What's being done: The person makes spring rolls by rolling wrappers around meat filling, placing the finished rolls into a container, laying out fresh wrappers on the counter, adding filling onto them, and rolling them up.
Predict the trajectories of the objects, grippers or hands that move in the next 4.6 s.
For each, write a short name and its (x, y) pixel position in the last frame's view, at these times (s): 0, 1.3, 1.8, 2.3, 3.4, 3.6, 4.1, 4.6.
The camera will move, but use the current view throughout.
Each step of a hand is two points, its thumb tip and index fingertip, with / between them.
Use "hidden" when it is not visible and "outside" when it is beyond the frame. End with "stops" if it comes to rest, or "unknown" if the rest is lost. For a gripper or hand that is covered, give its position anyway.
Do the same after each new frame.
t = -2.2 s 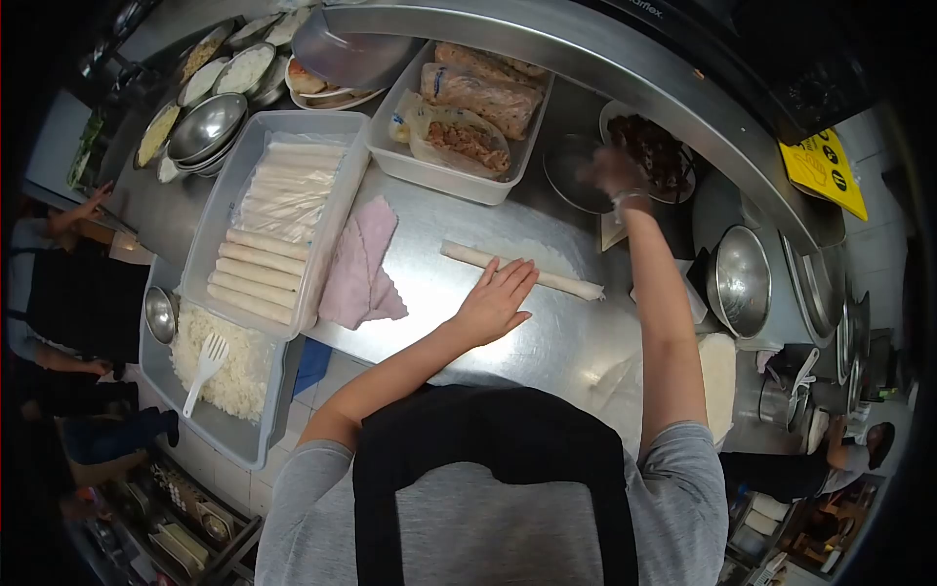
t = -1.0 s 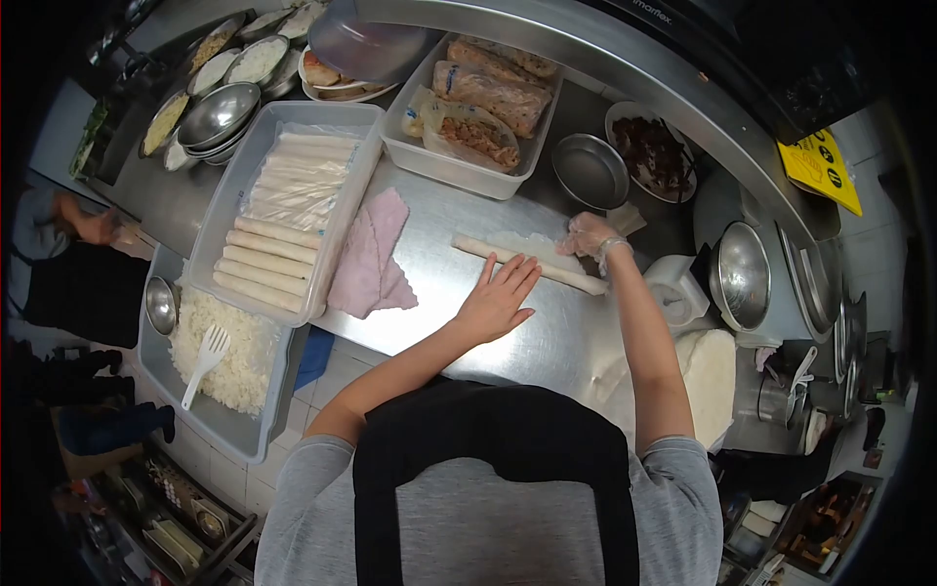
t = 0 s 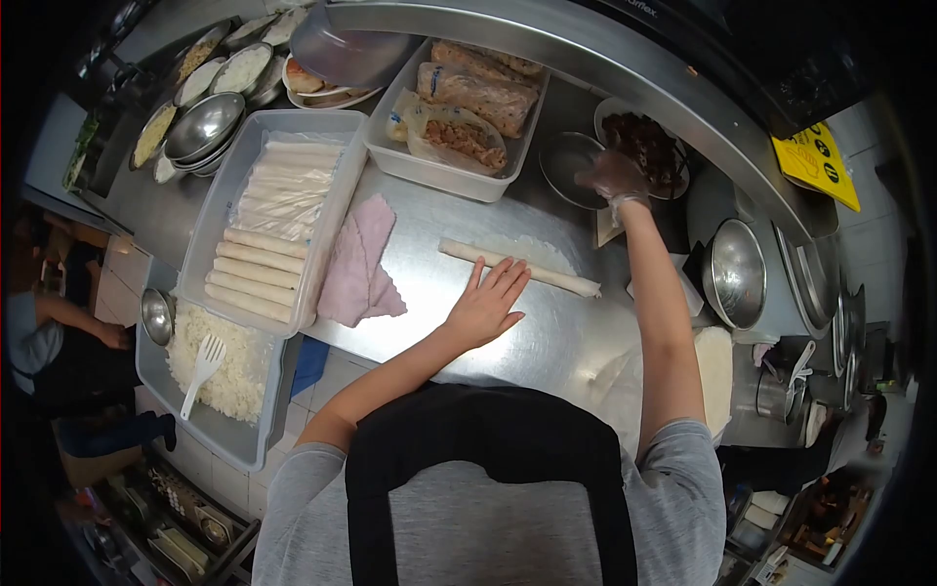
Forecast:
long white spring roll: hidden (512, 268) (511, 266) (521, 269) (521, 256) (525, 252) (524, 242) (527, 227)
right hand: (577, 171)/(595, 168) (518, 247)/(536, 235) (509, 245)/(529, 232) (556, 256)/(573, 237) (549, 266)/(555, 261) (554, 256)/(556, 252) (549, 248)/(549, 241) (554, 227)/(553, 218)

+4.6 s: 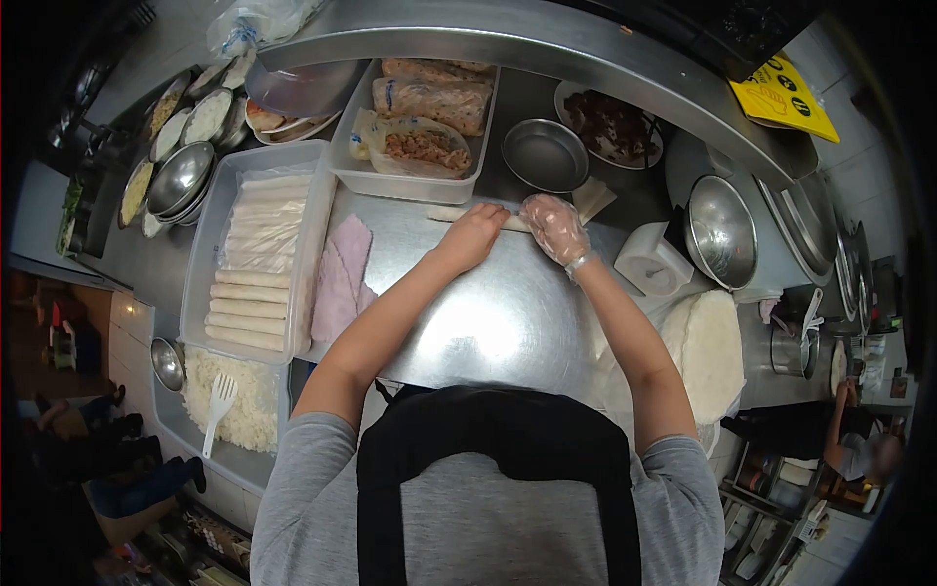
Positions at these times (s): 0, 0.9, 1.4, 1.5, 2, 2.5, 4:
long white spring roll: (501, 221) (489, 298) (493, 249) (494, 246) (540, 245) (537, 271) (506, 277)
left hand: (496, 228)/(507, 208) (473, 321)/(488, 291) (514, 262)/(501, 210) (539, 254)/(526, 208) (566, 259)/(556, 237) (579, 267)/(578, 254) (574, 250)/(540, 265)
right hand: (528, 217)/(525, 208) (524, 298)/(526, 284) (589, 284)/(590, 277) (588, 285)/(589, 276) (598, 280)/(600, 259) (542, 298)/(549, 257) (553, 261)/(545, 236)

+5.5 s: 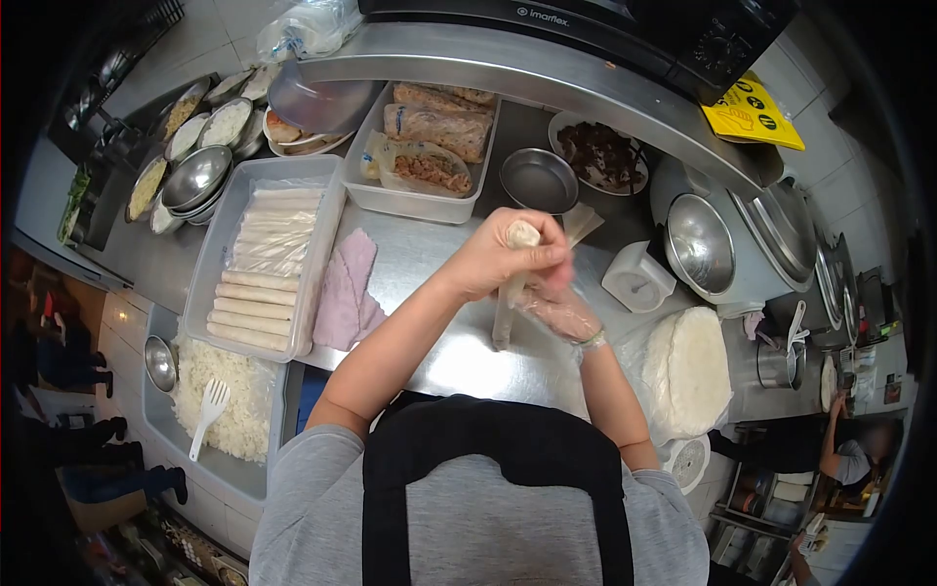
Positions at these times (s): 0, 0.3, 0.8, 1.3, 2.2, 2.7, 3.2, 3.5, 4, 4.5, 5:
long white spring roll: (511, 286) (516, 274) (507, 273) (506, 285) (510, 264) (488, 247) (502, 290) (505, 264) (501, 269) (489, 283) (498, 259)
left hand: (561, 262)/(568, 244) (565, 270)/(561, 271) (557, 269)/(553, 270) (558, 247)/(563, 196) (554, 263)/(547, 262) (347, 180)/(432, 162) (543, 280)/(537, 281) (545, 262)/(539, 259) (535, 262)/(527, 266) (530, 257)/(516, 255) (540, 270)/(532, 258)
right hand: (513, 296)/(499, 279) (557, 286)/(546, 241) (524, 282)/(524, 246) (511, 290)/(494, 276) (515, 277)/(529, 250) (558, 265)/(532, 248) (518, 271)/(511, 247) (567, 268)/(565, 242) (522, 294)/(523, 251) (518, 296)/(521, 240) (502, 276)/(512, 236)

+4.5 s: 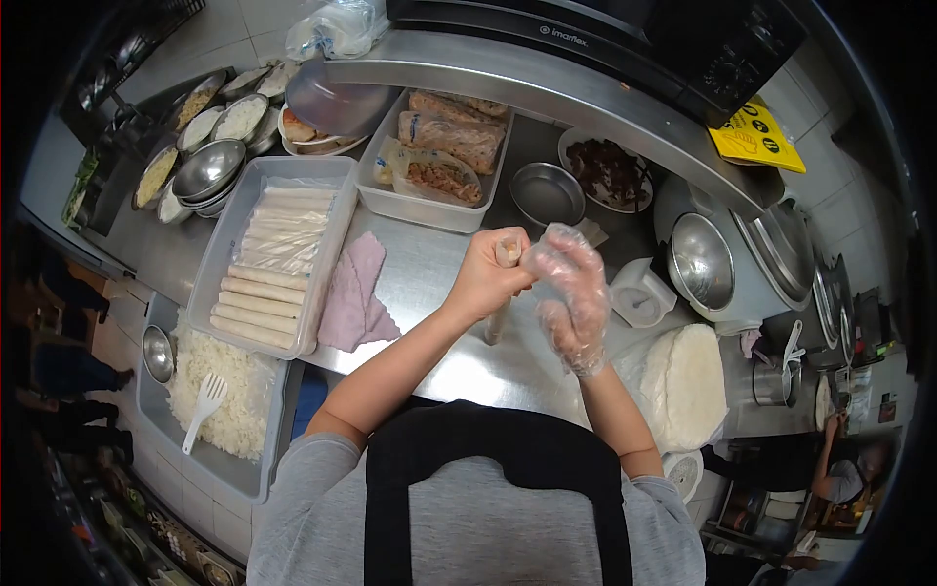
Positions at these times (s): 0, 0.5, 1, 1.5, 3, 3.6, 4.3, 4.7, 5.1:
long white spring roll: (501, 290) (511, 267) (514, 301) (512, 279) (503, 287) (513, 269) (485, 280) (432, 320) (296, 276)
left hand: (540, 267)/(527, 264) (550, 280)/(543, 268) (554, 260)/(549, 259) (551, 271)/(548, 267) (557, 267)/(533, 275) (546, 271)/(544, 270) (531, 234)/(528, 239) (316, 283)/(385, 274) (283, 305)/(291, 278)
right hand: (531, 303)/(535, 249) (515, 283)/(526, 245) (524, 307)/(502, 309) (521, 289)/(523, 260) (575, 267)/(566, 240) (545, 284)/(535, 256) (517, 269)/(511, 223) (486, 335)/(467, 313) (359, 260)/(336, 241)

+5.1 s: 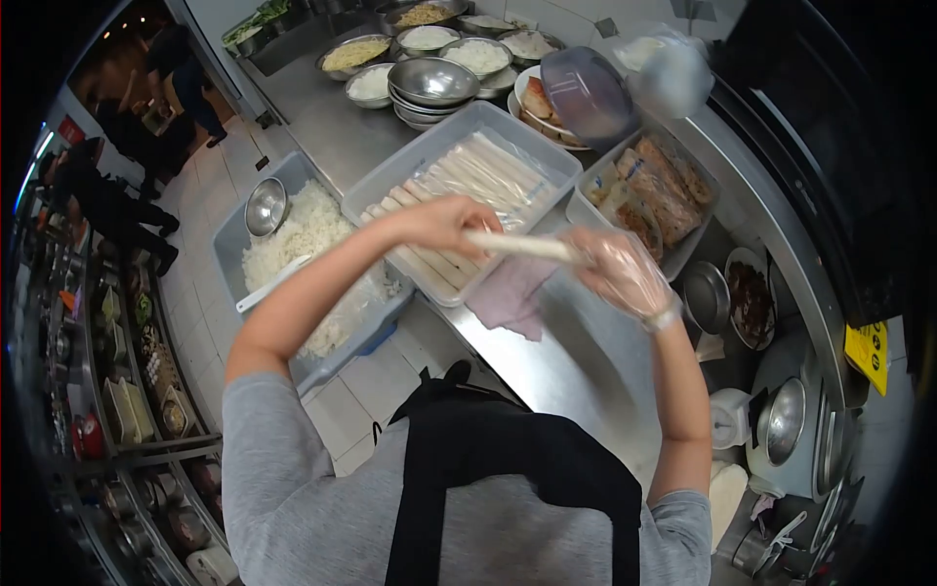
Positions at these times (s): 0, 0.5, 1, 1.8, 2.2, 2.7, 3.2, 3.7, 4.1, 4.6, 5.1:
long white spring roll: (527, 246) (460, 207) stops
thin round spring roll wrapper: hidden hidden hidden (713, 513) (715, 517) (714, 518) (742, 564) (713, 513) (624, 383) (612, 378) (624, 377)
left hand: (479, 257)/(498, 237) (432, 187)/(446, 186) (448, 183)/(445, 185) (653, 424)/(665, 411) (675, 516)/(681, 507) (679, 519)/(694, 513) (676, 517)/(694, 512) (711, 435)/(709, 470) (608, 323)/(650, 365) (580, 333)/(589, 302) (581, 332)/(592, 316)
right hand: (580, 267)/(572, 239) (496, 223)/(498, 215) (499, 194)/(504, 189) (708, 497)/(714, 497) (692, 513)/(704, 505) (697, 519)/(699, 518) outside/(757, 583) (711, 512)/(716, 493) (666, 400)/(666, 380) (652, 417)/(672, 395) (663, 423)/(677, 406)

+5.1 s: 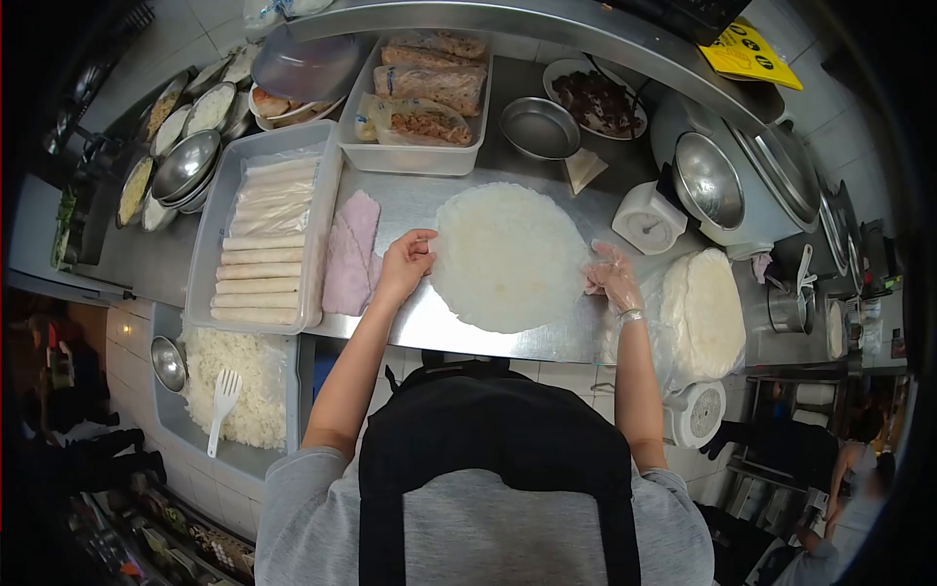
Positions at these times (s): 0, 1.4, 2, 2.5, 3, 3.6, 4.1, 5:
left hand: (436, 252)/(436, 231) (445, 237)/(436, 234) (416, 180)/(399, 180) (393, 118)/(371, 93) (387, 126)/(373, 93) (388, 128)/(369, 88) (390, 126)/(366, 84) (394, 120)/(370, 79)
right hand: (587, 268)/(591, 242) (599, 244)/(599, 234) (588, 216)/(594, 200) (453, 98)/(455, 91) (439, 94)/(437, 102) (435, 58)/(442, 56) (402, 128)/(413, 103) (637, 142)/(631, 111)

